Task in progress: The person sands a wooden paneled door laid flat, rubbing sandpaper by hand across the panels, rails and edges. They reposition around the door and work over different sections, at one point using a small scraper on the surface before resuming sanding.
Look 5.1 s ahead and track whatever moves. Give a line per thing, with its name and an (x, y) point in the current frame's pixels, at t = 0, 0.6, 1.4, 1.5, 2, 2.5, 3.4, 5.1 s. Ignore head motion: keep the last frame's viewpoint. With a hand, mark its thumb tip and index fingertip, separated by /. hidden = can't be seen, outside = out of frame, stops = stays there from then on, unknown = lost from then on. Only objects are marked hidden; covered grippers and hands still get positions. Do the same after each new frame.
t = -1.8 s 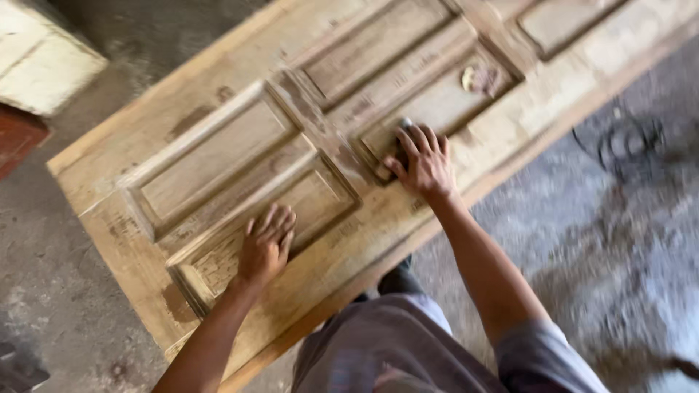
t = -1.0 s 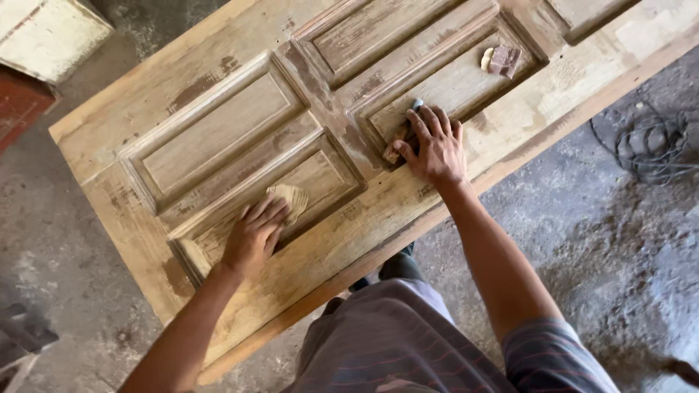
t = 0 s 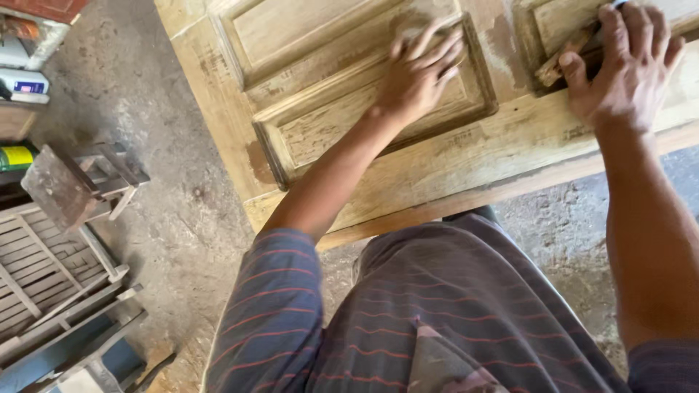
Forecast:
folded piece of sandpaper: (424, 36) (355, 121) (370, 143) (390, 137) (466, 107) (465, 102) (375, 144) (433, 119)
left hand: (440, 76)/(446, 52) (381, 130)/(392, 119) (400, 147)/(409, 130) (401, 148)/(408, 135) (451, 127)/(442, 112) (467, 123)/(466, 114) (381, 144)/(372, 145) (449, 122)/(443, 121)
right hand: (578, 68)/(613, 28) (574, 65)/(612, 20) (581, 69)/(614, 22) (577, 71)/(610, 26) (580, 62)/(615, 17) (596, 57)/(624, 24) (583, 69)/(595, 63) (589, 70)/(612, 32)

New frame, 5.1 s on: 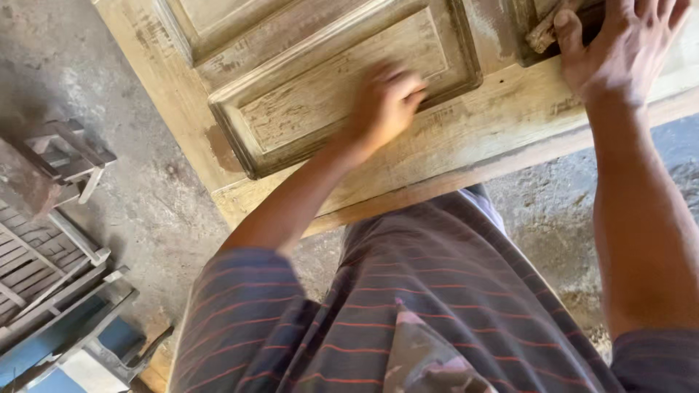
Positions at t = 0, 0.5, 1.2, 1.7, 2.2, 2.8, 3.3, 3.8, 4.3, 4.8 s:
folded piece of sandpaper: (413, 87) (390, 99) (365, 102) (312, 123) (374, 165) (348, 116) (263, 102) (274, 94) (289, 88) (282, 89)
left hand: (430, 89)/(423, 89) (415, 98)/(409, 100) (394, 95)/(385, 92) (319, 118)/(319, 117) (366, 162)/(363, 155) (309, 161)/(272, 166) (250, 177)/(229, 198) (247, 178)/(224, 201) (250, 178)/(231, 199) (249, 178)/(231, 199)
right hand: (584, 26)/outside (575, 31)/outside (577, 27)/outside (595, 19)/outside (467, 98)/(448, 65) (358, 118)/(353, 103) (305, 119)/(282, 119) (317, 105)/(293, 111) (310, 110)/(290, 114) (313, 112)/(296, 112)

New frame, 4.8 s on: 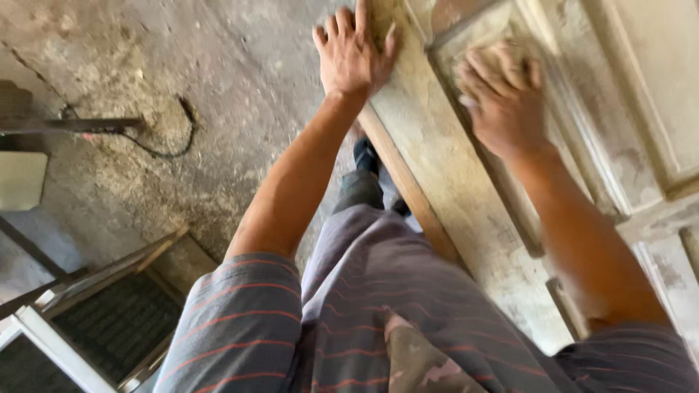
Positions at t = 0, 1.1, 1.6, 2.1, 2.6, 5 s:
folded piece of sandpaper: (497, 61) (483, 119) (475, 106) (454, 54) (511, 152) (528, 217)
right hand: (470, 99)/(469, 79) (472, 135)/(467, 121) (457, 104)/(458, 88) (455, 85)/(459, 85) (509, 172)/(521, 162) (510, 201)/(530, 206)

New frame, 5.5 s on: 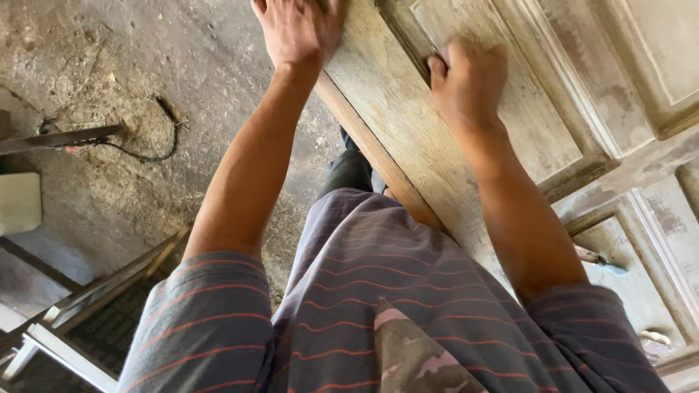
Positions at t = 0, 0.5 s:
folded piece of sandpaper: (441, 55) outside
right hand: (443, 74)/(457, 79) (408, 25)/(422, 32)

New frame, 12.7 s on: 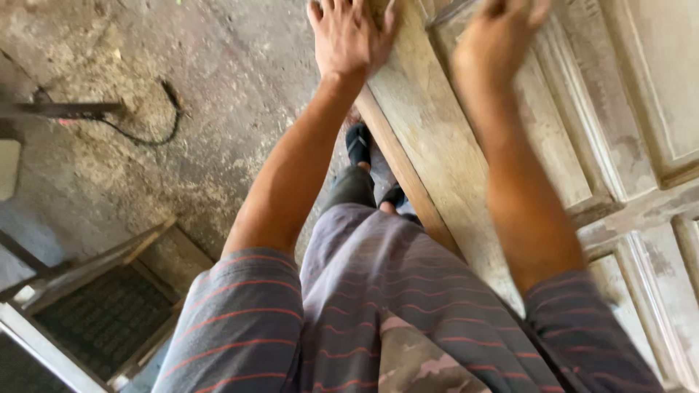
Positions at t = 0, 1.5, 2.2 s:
folded piece of sandpaper: hidden (492, 228) (494, 81)
right hand: (484, 19)/(482, 4) (500, 241)/(498, 239) (524, 284)/(541, 291)

